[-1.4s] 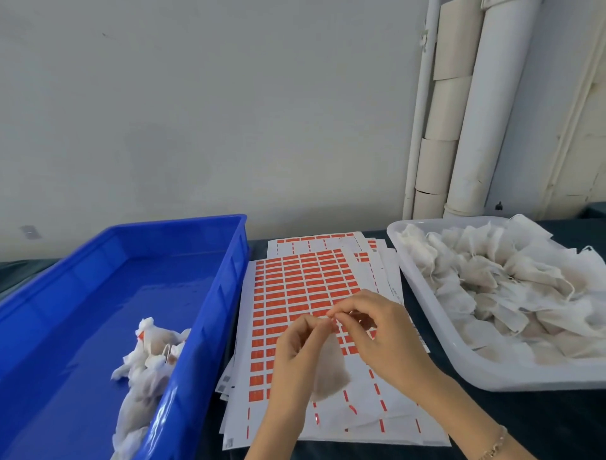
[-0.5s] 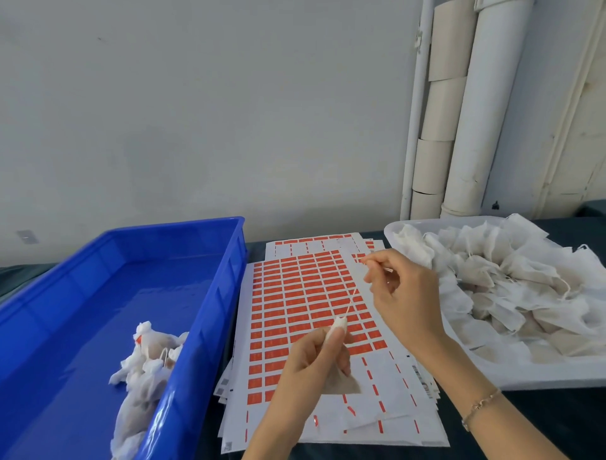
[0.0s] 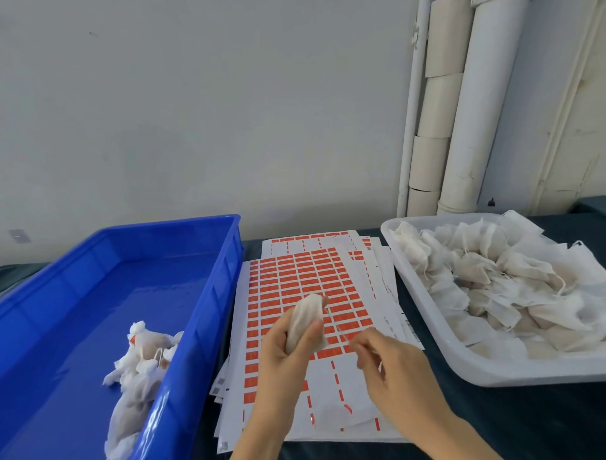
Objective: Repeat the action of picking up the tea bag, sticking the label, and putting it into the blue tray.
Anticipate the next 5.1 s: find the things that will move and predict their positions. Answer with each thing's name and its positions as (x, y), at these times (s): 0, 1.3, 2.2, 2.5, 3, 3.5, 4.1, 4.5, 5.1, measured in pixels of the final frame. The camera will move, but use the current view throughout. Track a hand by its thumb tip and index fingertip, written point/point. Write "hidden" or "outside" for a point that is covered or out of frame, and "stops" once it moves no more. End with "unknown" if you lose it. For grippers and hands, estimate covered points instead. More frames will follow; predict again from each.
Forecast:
white tea bag with string: (307, 322) (327, 350) (329, 353) (330, 353) (328, 356) (338, 367) (309, 397) (259, 409) (256, 412)
left hand: (324, 319)/(321, 302) (319, 327)/(328, 326) (335, 327)/(331, 322) (335, 327)/(335, 316) (331, 333)/(338, 331) (330, 317)/(344, 315) (315, 337)/(332, 341) (262, 363)/(271, 371) (265, 372)/(273, 377)
right hand: (344, 357)/(341, 340) (343, 336)/(339, 338) (342, 347)/(341, 330) (343, 346)/(345, 327) (341, 342)/(347, 329) (347, 303)/(347, 303) (337, 303)/(340, 300) (367, 434)/(343, 375) (347, 375)/(378, 314)

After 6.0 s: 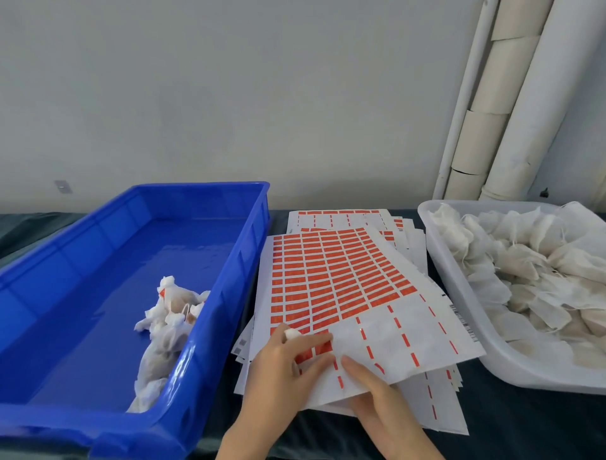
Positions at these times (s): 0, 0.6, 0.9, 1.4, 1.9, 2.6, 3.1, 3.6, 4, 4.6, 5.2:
white tea bag with string: (292, 338) (291, 338) (294, 331) (290, 329) (295, 326) (270, 309) (273, 310) (305, 334) (308, 357) (298, 344) (317, 336)
red sticker label: (323, 349) (315, 354) (311, 353) (306, 352) (307, 354) (303, 319) (314, 315) (351, 319) (363, 341) (386, 331) (372, 316)
left hand: (337, 357)/(334, 335) (329, 358)/(328, 336) (327, 349)/(326, 332) (327, 356)/(325, 338) (325, 353)/(324, 338) (308, 319)/(308, 317) (311, 301)/(309, 301) (347, 317)/(352, 294) (326, 303)/(342, 276) (339, 325)/(342, 319) (383, 334)/(373, 329)
right hand: (338, 361)/(351, 329) (342, 356)/(352, 324) (339, 358)/(352, 325) (342, 358)/(356, 324) (336, 362)/(355, 328) (337, 358)/(356, 329) (327, 382)/(331, 402) (352, 317)/(356, 320) (356, 329)/(339, 328) (377, 316)/(359, 336) (374, 314)/(366, 311)

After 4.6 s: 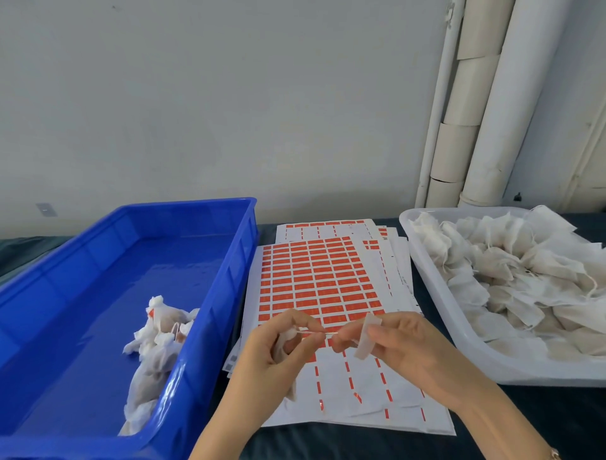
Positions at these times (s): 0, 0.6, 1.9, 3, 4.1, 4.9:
white tea bag with string: (285, 356) (303, 346) (289, 344) (297, 373) (299, 389) (305, 392)
red sticker label: (366, 337) (353, 323) (337, 325) (345, 332) (341, 338) (344, 343)
left hand: (324, 334)/(326, 328) (363, 340)/(355, 336) (331, 324)/(331, 329) (338, 330)/(345, 328) (330, 329)/(323, 354) (338, 336)/(338, 350)
right hand: (359, 324)/(343, 343) (355, 322)/(349, 320) (367, 318)/(357, 301) (349, 328)/(348, 320) (353, 345)/(345, 325) (357, 356)/(349, 334)

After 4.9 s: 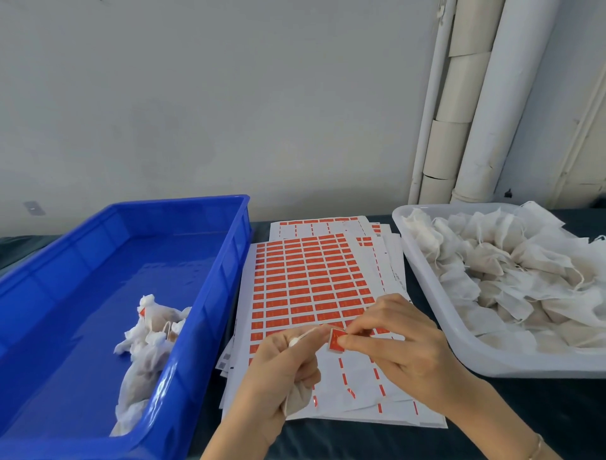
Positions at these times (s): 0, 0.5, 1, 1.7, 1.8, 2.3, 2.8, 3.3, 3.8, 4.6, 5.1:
white tea bag with string: (297, 389) (300, 382) (299, 379) (154, 309) (147, 303) (166, 311) stops
white tea bag with string: hidden hidden hidden hidden hidden hidden hidden (520, 286) (523, 285) (498, 280) (376, 309)
red sticker label: (337, 340) (335, 332) (338, 324) (173, 304) (177, 302) (193, 297) (205, 293) stops
left hand: (331, 332)/(331, 346) (333, 324)/(339, 321) (328, 324)/(335, 316) (158, 298)/(173, 282) (150, 292)/(160, 284) (163, 288)/(167, 268) (435, 271)/(442, 257) (503, 302)/(510, 282) (513, 272)/(504, 280) (510, 253)/(499, 259) (392, 253)/(401, 268)
right hand: (350, 352)/(342, 330) (346, 348)/(344, 335) (341, 320)/(343, 317) (163, 304)/(164, 308) (161, 292)/(157, 296) (169, 291)/(167, 287) (447, 260)/(439, 252) (522, 296)/(527, 296) (530, 276)/(529, 276) (515, 254)/(517, 246) (391, 262)/(382, 252)

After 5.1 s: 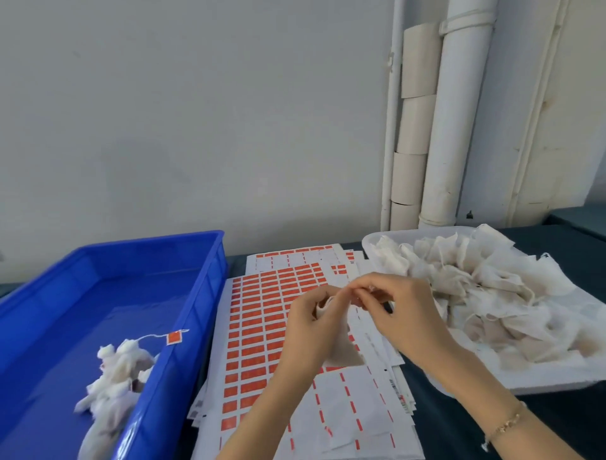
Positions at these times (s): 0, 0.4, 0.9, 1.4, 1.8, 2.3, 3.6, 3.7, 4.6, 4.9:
white tea bag with string: (341, 341) (303, 372) (295, 354) (284, 347) (295, 354) (298, 370) (303, 370) (303, 371) (303, 381) (305, 380)
left hand: (353, 285)/(361, 299) (303, 318)/(309, 322) (287, 335)/(305, 329) (295, 340)/(301, 323) (283, 332)/(301, 328) (291, 343)/(297, 344) (304, 347)/(300, 338) (303, 347)/(305, 339) (308, 341)/(314, 343) (312, 348)/(311, 356)
right hand: (352, 294)/(343, 285) (310, 294)/(307, 286) (331, 301)/(331, 296) (296, 358)/(291, 361) (294, 340)/(302, 327) (298, 349)/(302, 349) (310, 364)/(313, 344) (313, 366)/(315, 346) (311, 369)/(314, 347) (309, 366)/(313, 350)

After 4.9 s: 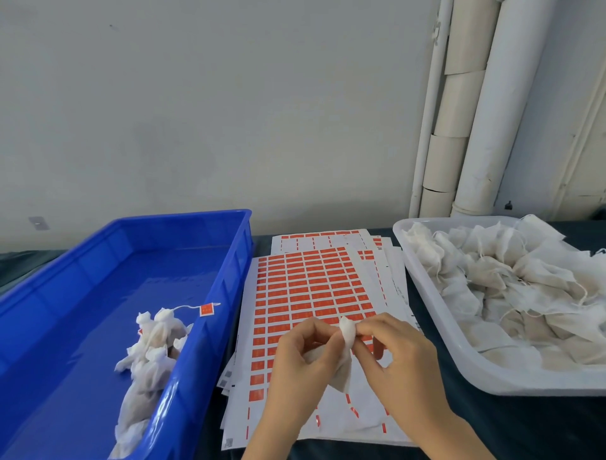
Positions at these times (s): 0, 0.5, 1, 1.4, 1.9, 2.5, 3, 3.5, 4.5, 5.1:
white tea bag with string: (339, 360) (337, 359) (342, 360) (341, 381) (258, 425) (258, 432) (253, 432) (257, 433) (246, 403) (259, 403)
left hand: (347, 329)/(347, 337) (336, 325)/(338, 330) (330, 323)/(334, 317) (340, 324)/(352, 359) (257, 366)/(267, 389) (256, 371)/(267, 393) (247, 369)/(261, 393) (254, 371)/(265, 390) (282, 384)/(281, 365) (288, 387)/(292, 370)
right hand: (344, 347)/(348, 332) (344, 335)/(349, 331) (364, 291)/(367, 289) (347, 304)/(352, 300) (368, 438)/(351, 368) (360, 385)/(386, 319) (368, 428)/(359, 360) (348, 369)/(386, 341) (287, 400)/(301, 361) (295, 394)/(300, 357)

